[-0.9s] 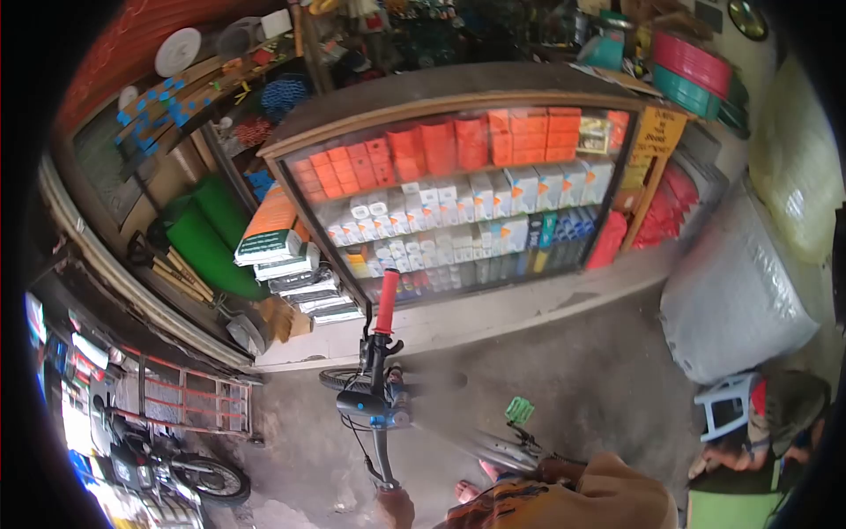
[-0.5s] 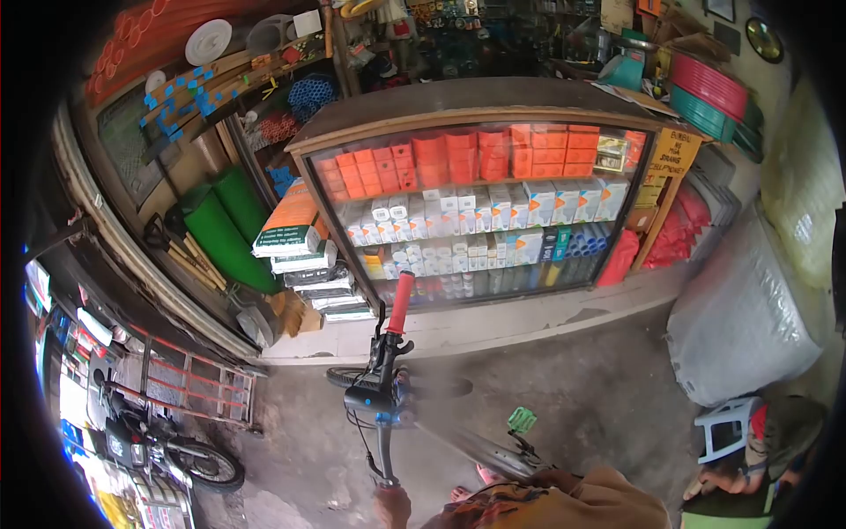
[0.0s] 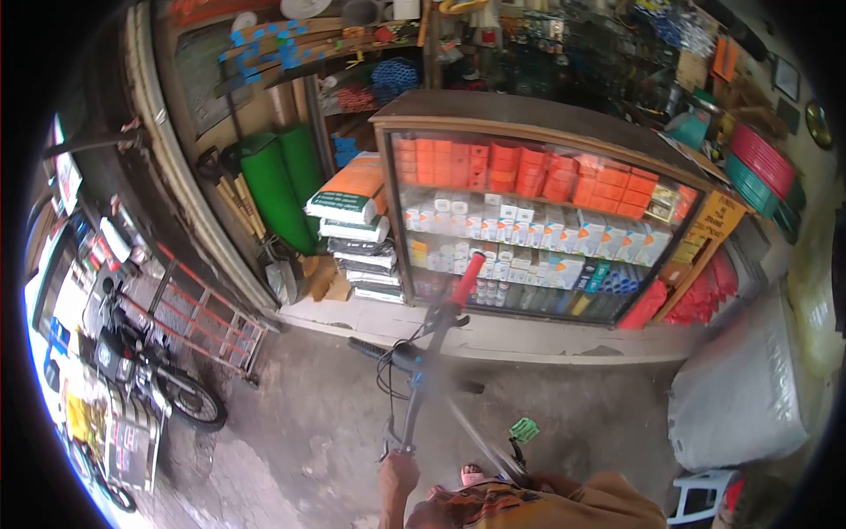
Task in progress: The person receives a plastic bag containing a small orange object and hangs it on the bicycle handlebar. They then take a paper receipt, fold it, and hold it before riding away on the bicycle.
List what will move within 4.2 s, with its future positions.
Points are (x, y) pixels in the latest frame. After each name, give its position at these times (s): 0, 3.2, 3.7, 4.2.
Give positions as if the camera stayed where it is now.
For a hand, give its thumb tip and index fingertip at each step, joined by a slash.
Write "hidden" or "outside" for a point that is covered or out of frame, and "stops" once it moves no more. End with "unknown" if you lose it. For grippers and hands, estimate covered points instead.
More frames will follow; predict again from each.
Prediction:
silver mountain bicycle with red grips: (452, 403) hidden hidden (430, 402)

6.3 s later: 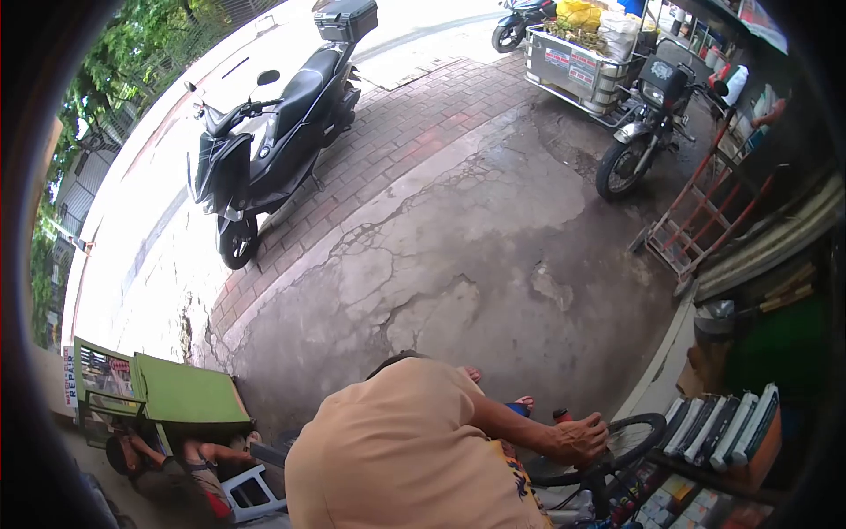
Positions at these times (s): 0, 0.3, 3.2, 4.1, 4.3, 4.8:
silver mountain bicycle with red grips: (582, 496) (585, 500) (597, 503) (592, 502) (592, 506) (595, 513)
left hand: (587, 460)/(599, 440) (583, 458)/(599, 440) (589, 455)/(606, 438) (593, 456)/(610, 443) (594, 460)/(610, 447) (595, 464)/(613, 451)
right hand: (655, 528)/outside outside outside outside stops

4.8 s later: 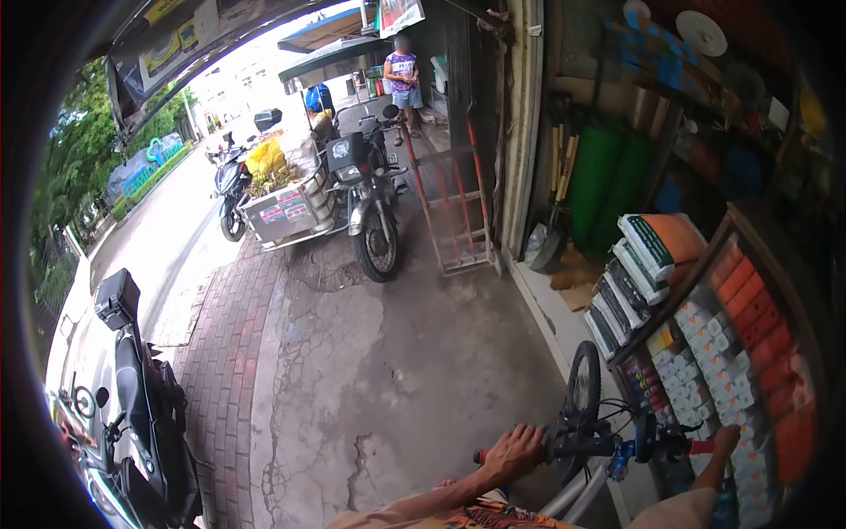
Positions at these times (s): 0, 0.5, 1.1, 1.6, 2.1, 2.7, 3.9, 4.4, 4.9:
silver mountain bicycle with red grips: (592, 466) (594, 463) (599, 462) (593, 462) (606, 471) (597, 497) outside outside (571, 523)
left hand: (541, 451)/(540, 432) (539, 452)/(536, 433) (541, 456)/(540, 435) (535, 454)/(534, 432) (548, 457)/(550, 435) (571, 474)/(571, 443) (581, 491)/(592, 452) (581, 490)/(593, 454) (551, 481)/(565, 442)
right hand: (727, 429)/(729, 430) (727, 431)/(730, 429) (722, 425)/(729, 429) (722, 422)/(728, 429) (732, 419)/(731, 429) (657, 525)/(664, 524) outside outside outside

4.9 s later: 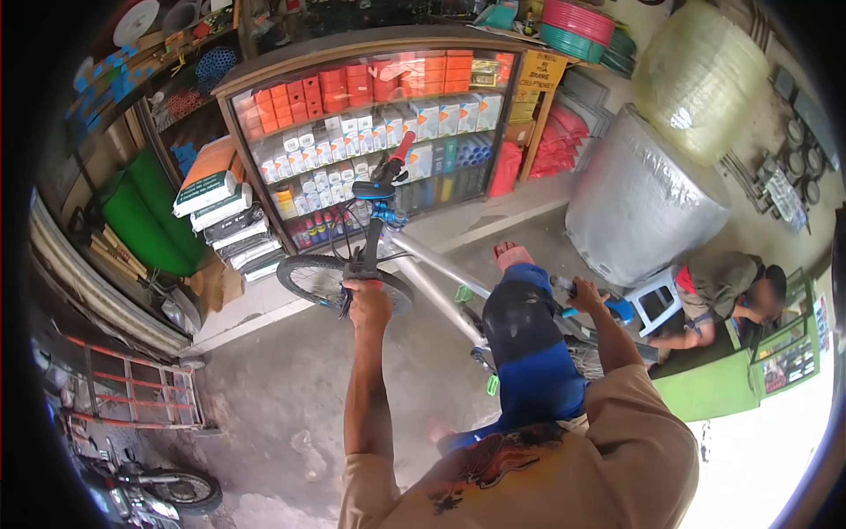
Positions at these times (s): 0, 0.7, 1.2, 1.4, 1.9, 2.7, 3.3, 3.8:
silver mountain bicycle with red grips: (430, 271) (411, 304) (404, 295) (404, 287) (411, 243) (430, 237) (424, 232) (434, 225)
left hand: (381, 295)/(340, 284) (383, 355)/(339, 349) (379, 357)/(332, 340) (382, 348)/(335, 337) (399, 281)/(361, 267) (429, 235)/(403, 225) (421, 245)/(388, 239) (436, 241)/(405, 230)
right hand: (567, 303)/(573, 284) (568, 349)/(571, 337) (569, 363)/(568, 346) (573, 352)/(568, 337) (573, 305)/(569, 300) (578, 286)/(575, 289) (572, 262)/(572, 264) (569, 248)/(569, 252)

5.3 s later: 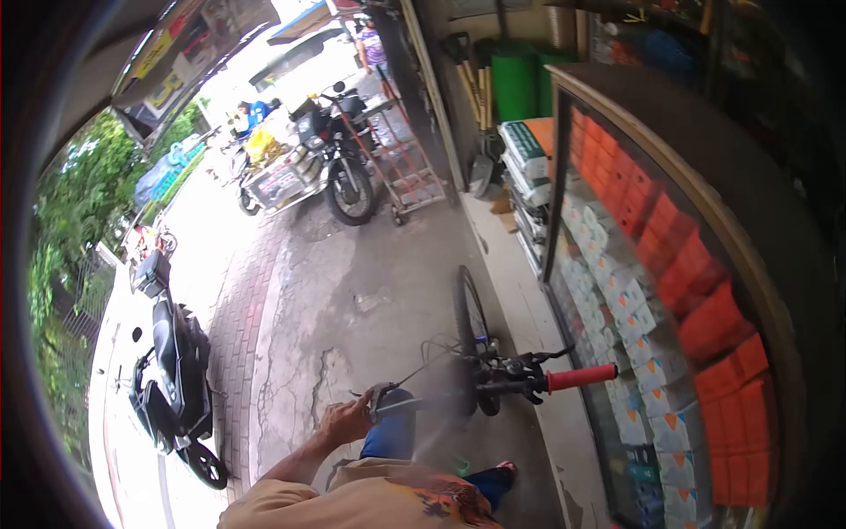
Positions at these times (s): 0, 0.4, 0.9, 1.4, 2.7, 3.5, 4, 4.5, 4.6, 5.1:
silver mountain bicycle with red grips: (469, 397) (436, 400) (423, 403) (419, 409) (428, 410) (432, 408) (389, 380) (386, 376) (391, 371) (410, 392)
left hand: (371, 419)/(368, 391) (361, 416)/(361, 392) (357, 425)/(352, 402) (360, 423)/(353, 400) (371, 433)/(358, 408) (351, 388)/(347, 365) (325, 336)/(326, 319) (317, 335)/(318, 320) (322, 336)/(323, 318) (339, 354)/(338, 326)
right hand: (493, 441)/(492, 441) (495, 436)/(495, 437) (495, 447)/(496, 448) (535, 482)/(536, 483) (587, 314)/(583, 311) (614, 373)/(612, 367) (567, 390)/(571, 384) (568, 377)/(569, 373) (572, 382)/(573, 378) (593, 401)/(592, 396)

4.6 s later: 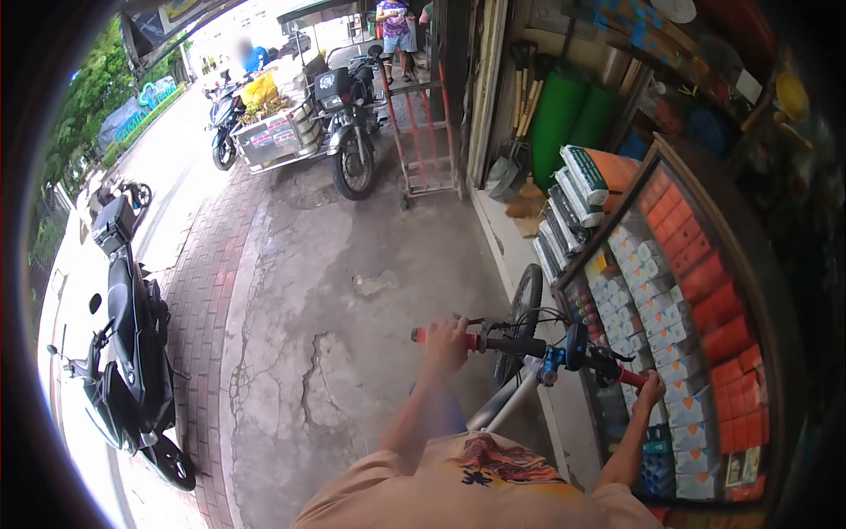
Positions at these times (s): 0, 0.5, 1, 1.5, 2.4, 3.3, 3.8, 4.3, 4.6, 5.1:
silver mountain bicycle with red grips: (526, 373) (548, 390) (558, 397) (560, 396) (547, 391) stops
left hand: (461, 341)/(465, 321) (490, 360)/(493, 331) (499, 367)/(504, 341) (507, 378)/(504, 336) (490, 339)/(480, 338) (487, 337)/(477, 338) stops
right hand: (653, 373)/(649, 370) (662, 385)/(656, 383) (664, 392)/(660, 387) (664, 381)/(665, 375) (653, 365)/(652, 368) stops

